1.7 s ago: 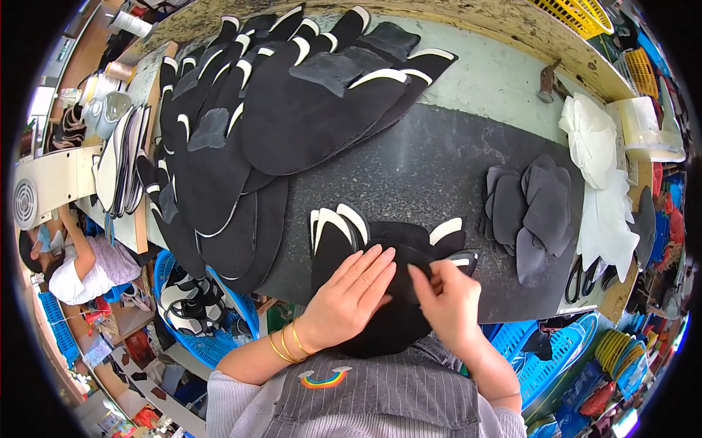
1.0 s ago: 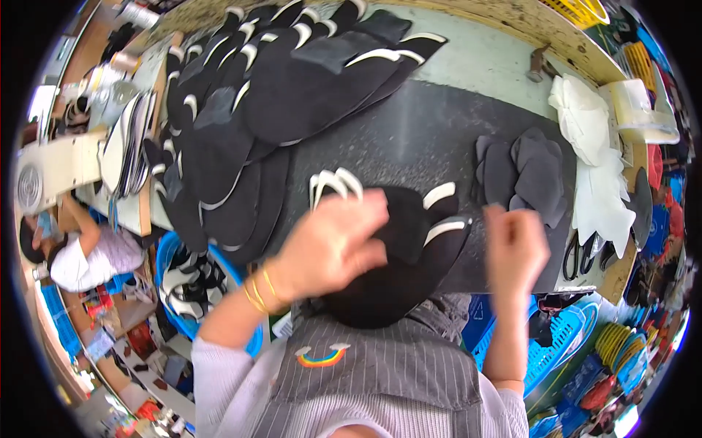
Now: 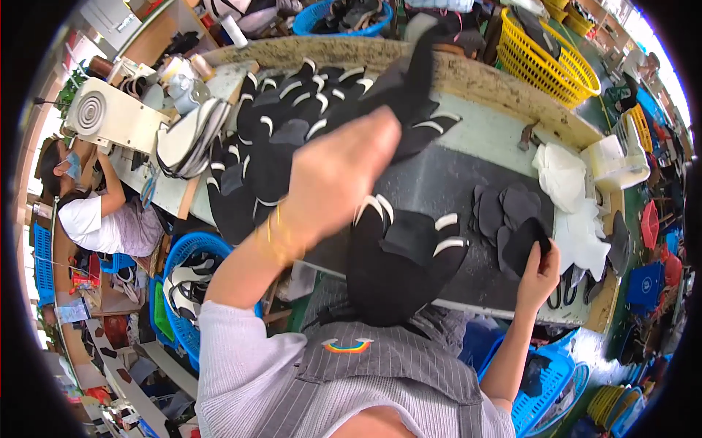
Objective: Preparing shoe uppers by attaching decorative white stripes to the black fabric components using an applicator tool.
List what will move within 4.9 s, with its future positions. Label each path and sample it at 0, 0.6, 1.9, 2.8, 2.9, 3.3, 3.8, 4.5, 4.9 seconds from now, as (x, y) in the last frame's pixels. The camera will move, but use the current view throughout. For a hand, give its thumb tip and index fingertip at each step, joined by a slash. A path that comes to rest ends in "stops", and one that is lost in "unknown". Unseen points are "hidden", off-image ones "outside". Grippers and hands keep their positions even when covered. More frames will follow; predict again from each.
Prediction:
black shoe upper with white stripes: (400, 93) (388, 286) (388, 286) (388, 286) (388, 286) hidden hidden hidden hidden
black shoe upper with white stripes: hidden (381, 134) (381, 134) (389, 129) (387, 123) (390, 275) (386, 282) stops
small black fabric patch: (526, 245) (406, 258) (403, 262) (401, 246) (401, 246) hidden hidden hidden hidden
small black fabric patch: hidden (521, 207) (521, 207) (517, 205) (517, 204) (528, 235) (405, 256) stops
left hand: (381, 158)/(391, 128) (383, 257)/(379, 261) (402, 294)/(403, 249) (375, 153)/(370, 139) (362, 120)/(361, 113) (378, 330)/(389, 308) (385, 252)/(375, 257) (384, 253)/(374, 258) (399, 295)/(400, 250)
right hand: (538, 246)/(543, 240) (425, 264)/(426, 270) (415, 268)/(424, 275) (508, 230)/(510, 220) (512, 225)/(514, 216) (539, 242)/(544, 231) (419, 259)/(424, 259) (420, 253)/(426, 262) (414, 262)/(424, 262)

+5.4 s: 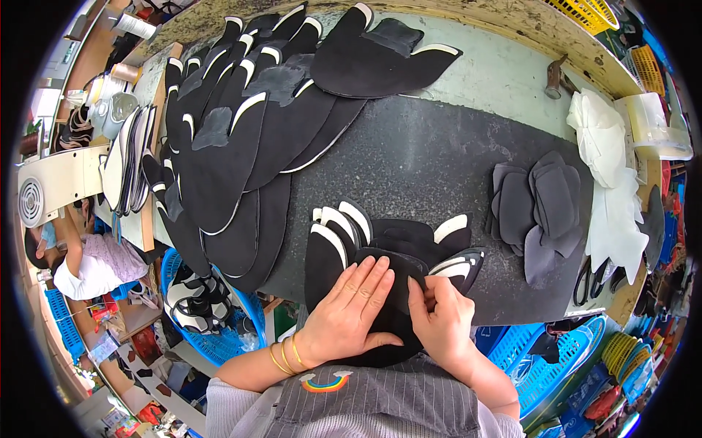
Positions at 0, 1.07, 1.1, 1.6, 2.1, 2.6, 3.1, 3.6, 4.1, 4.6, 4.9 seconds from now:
black shoe upper with white stripes: (214, 175) (157, 168) (148, 173) (139, 155) (355, 356) stops
black shoe upper with white stripes: (373, 68) (373, 68) (373, 68) (373, 68) (373, 68) (373, 68) (373, 68) (373, 68) (373, 68) (384, 57) (312, 25)
small black fabric patch: (397, 279) (393, 252) (393, 252) (393, 252) hidden hidden hidden hidden hidden hidden hidden
small black fabric patch: (557, 199) (572, 219) (575, 228) (568, 268) (431, 331) (372, 298) (369, 296) (373, 296) (371, 289) stops
small black fabric patch: hidden hidden hidden hidden hidden hidden hidden hidden (555, 198) (550, 210) (567, 247)
left hand: (400, 340)/(389, 273) (158, 162)/(141, 151) (137, 163)/(117, 152) (128, 174)/(120, 156) (376, 363)/(374, 321) (352, 295)/(344, 299) (351, 294)/(342, 302) (380, 337)/(378, 287) (362, 219)/(368, 195) (369, 100)/(361, 71) (313, 12)/outside
right hand: (411, 283)/(423, 287) (576, 222)/(582, 220) (581, 226)/(587, 226) (579, 262)/(578, 258) (465, 320)/(468, 302) (407, 293)/(413, 295) (405, 290)/(414, 297) (395, 298)/(407, 300) (546, 226)/(555, 221) (560, 223)/(564, 212) (579, 259)/(587, 241)

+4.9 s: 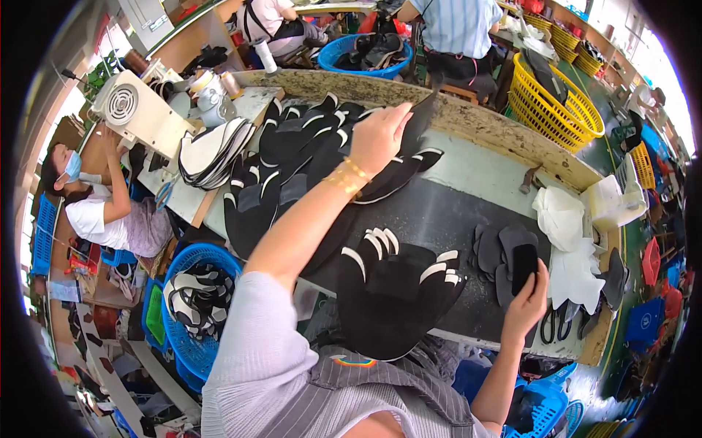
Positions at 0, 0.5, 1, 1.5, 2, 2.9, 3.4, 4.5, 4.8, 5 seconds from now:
black shoe upper with white stripes: (411, 126) (376, 337) (376, 337) (376, 337) (376, 337) (390, 333) (382, 324) (474, 166) stops
black shoe upper with white stripes: (344, 173) (344, 173) (344, 173) (344, 173) (344, 173) (344, 173) (344, 173) (402, 283) stops
stack of black striped shoe uppers: hidden hidden hidden hidden hidden (411, 258) (406, 249) (476, 155) hidden hidden
small black fabric patch: (524, 268) (410, 307) (396, 291) (398, 291) (399, 289) (407, 287) (404, 278) (482, 144) stops
small black fabric patch: hidden hidden hidden hidden hidden hidden hidden (513, 246) (457, 275) (428, 286)
left hand: (411, 120)/(410, 109) (389, 309)/(386, 294) (382, 283)/(374, 287) (380, 286)/(370, 288) (391, 323)/(397, 283) (410, 315)/(412, 279) (398, 303)/(400, 267) (409, 326)/(416, 309) (437, 304)/(435, 290) (405, 291)/(406, 290)
right hand: (533, 274)/(538, 263) (430, 305)/(425, 289) (413, 296)/(418, 300) (412, 295)/(416, 302) (409, 299)/(417, 304) (418, 321)/(431, 309) (409, 313)/(420, 293) (501, 267)/(505, 263) (460, 288)/(466, 269) (442, 292)/(439, 288)

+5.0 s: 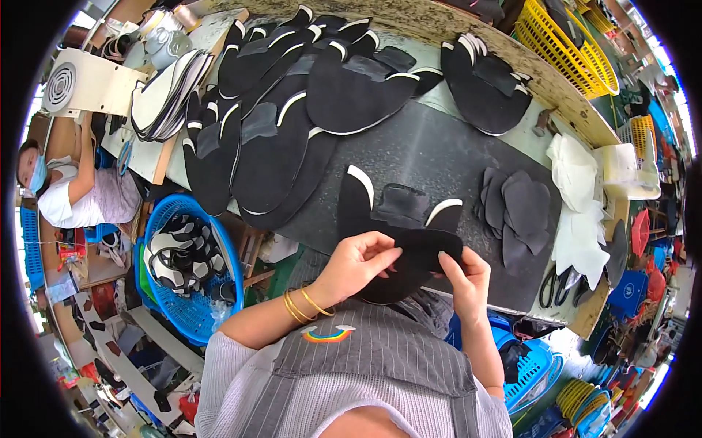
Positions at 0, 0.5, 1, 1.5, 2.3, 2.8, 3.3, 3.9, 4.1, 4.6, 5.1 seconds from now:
black shoe upper with white stripes: (353, 101) (353, 101) (353, 101) (353, 101) (375, 87) (375, 266) stops
small black fabric patch: (426, 250) (408, 215) (409, 216) (406, 219) (407, 204) (407, 204) (407, 204) hidden hidden hidden hidden
small black fabric patch: hidden hidden hidden (522, 199) (519, 197) (405, 257) (387, 222) (385, 221) (386, 224) (392, 218) (392, 218)
left hand: (398, 253)/(398, 251) (384, 213)/(375, 218) (387, 212)/(375, 216) (401, 271)/(408, 220) (351, 111)/(357, 94) (383, 254)/(382, 243) (365, 228)/(357, 233) (360, 224)/(355, 215) (385, 269)/(385, 225) (377, 260)/(382, 220) (274, 208)/(258, 181)
right hand: (441, 256)/(438, 250) (424, 228)/(428, 243) (422, 228)/(427, 243) (419, 231)/(429, 246) (517, 217)/(518, 208) (410, 257)/(408, 243) (407, 220)/(412, 230) (402, 225)/(413, 231) (400, 230)/(410, 232) (425, 223)/(437, 228) (512, 215)/(516, 207)

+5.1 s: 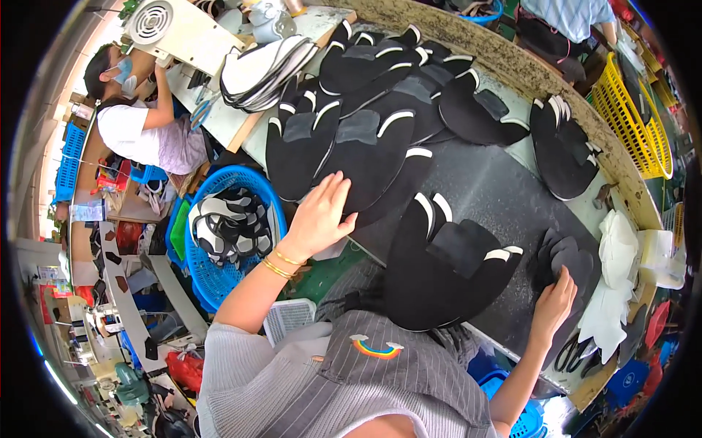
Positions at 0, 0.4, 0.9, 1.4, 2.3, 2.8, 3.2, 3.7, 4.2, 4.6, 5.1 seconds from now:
black shoe upper with white stripes: (364, 166) (392, 111) (433, 291) (433, 291) (433, 291) (433, 291) (433, 291) (433, 291) hidden hidden hidden
black shoe upper with white stripes: (298, 159) (298, 159) (298, 159) (298, 159) (298, 159) (298, 159) (305, 156) (338, 153) (435, 296) stops
small black fabric patch: (568, 263) (569, 300) (473, 277) (458, 248) (459, 244) (457, 243) (459, 250) (465, 253) hidden hidden hidden
small black fabric patch: hidden hidden hidden hidden hidden hidden hidden (567, 276) (479, 296) (468, 256) (469, 251)
left hand: (353, 210)/(346, 181) (366, 168)/(374, 146) (445, 283)/(445, 279) (435, 255)/(422, 260) (435, 254)/(419, 256) (441, 305)/(455, 258) (323, 196)/(297, 164) (322, 205)/(325, 181) (450, 303)/(454, 275) (445, 250)/(432, 252) (445, 253)/(431, 253)
right hand: (557, 277)/(562, 271) (575, 297)/(586, 291) (486, 287)/(489, 277) (471, 268)/(472, 274) (464, 271)/(471, 277) (462, 262)/(469, 269) (479, 260)/(491, 265) (544, 284)/(559, 274) (490, 303)/(492, 295) (475, 267)/(477, 274) (476, 269)/(477, 278)

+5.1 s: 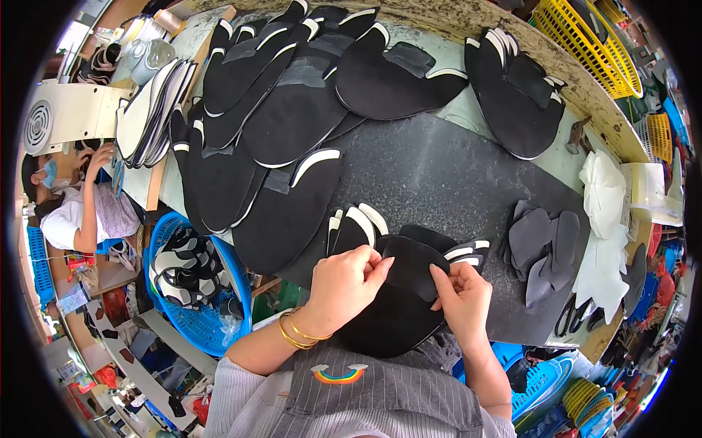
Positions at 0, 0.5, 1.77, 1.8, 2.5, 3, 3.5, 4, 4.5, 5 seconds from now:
black shoe upper with white stripes: (389, 320) (389, 320) (531, 98) (526, 104) (533, 107) stops
black shoe upper with white stripes: (389, 90) (389, 90) (402, 80) (399, 82) (406, 317) (400, 312) (400, 312) (400, 312) (400, 312) hidden
black shoe upper with white stripes: (287, 123) (287, 123) (287, 123) (287, 123) (287, 123) (287, 123) (287, 123) (287, 123) (297, 110) (422, 301)
small black fabric patch: (414, 266) (417, 267) (562, 82) (552, 92) stops
small black fabric patch: hidden hidden hidden hidden (483, 278) (418, 251) (418, 257) (411, 259) (400, 238) hidden
left hand: (389, 263)/(374, 267) (395, 287)/(410, 266) (371, 124)/(378, 91) (368, 118)/(377, 86) (429, 349)/(426, 298) (394, 252)/(379, 256) (396, 255)/(381, 259) (419, 304)/(425, 257) (286, 147)/(275, 120) (401, 347)/(420, 332)
right hand: (434, 269)/(439, 278) (427, 275)/(437, 282) (564, 129)/(566, 131) (556, 129)/(562, 137) (492, 292)/(504, 276) (436, 253)/(441, 258) (436, 257)/(443, 264) (429, 259)/(441, 267) (566, 263)/(569, 265) (574, 259)/(578, 253)

